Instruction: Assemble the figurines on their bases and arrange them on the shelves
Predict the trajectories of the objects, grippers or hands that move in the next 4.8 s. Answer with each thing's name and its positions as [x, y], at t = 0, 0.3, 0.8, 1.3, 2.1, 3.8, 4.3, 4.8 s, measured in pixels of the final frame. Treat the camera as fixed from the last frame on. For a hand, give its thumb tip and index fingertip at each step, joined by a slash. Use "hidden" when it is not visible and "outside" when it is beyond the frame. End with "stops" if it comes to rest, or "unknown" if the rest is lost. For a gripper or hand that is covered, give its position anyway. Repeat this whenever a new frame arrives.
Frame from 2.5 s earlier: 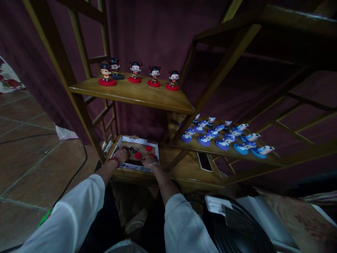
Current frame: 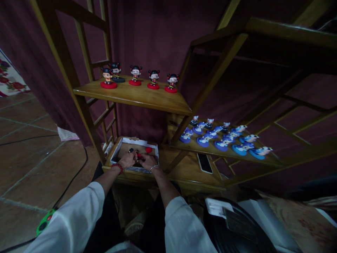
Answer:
small black-haired figurine: [135, 157] [136, 157] [137, 158] [136, 158] [138, 158] [143, 158] stops

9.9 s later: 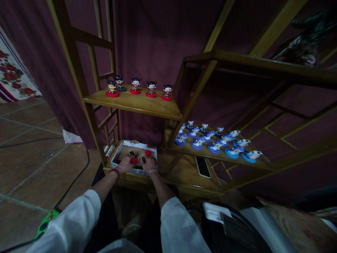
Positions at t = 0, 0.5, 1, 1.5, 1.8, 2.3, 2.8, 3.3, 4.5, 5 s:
right hand: [141, 160]/[143, 161] [141, 160]/[141, 160] [140, 160]/[140, 159] [140, 160]/[139, 159] [140, 161]/[138, 158] stops

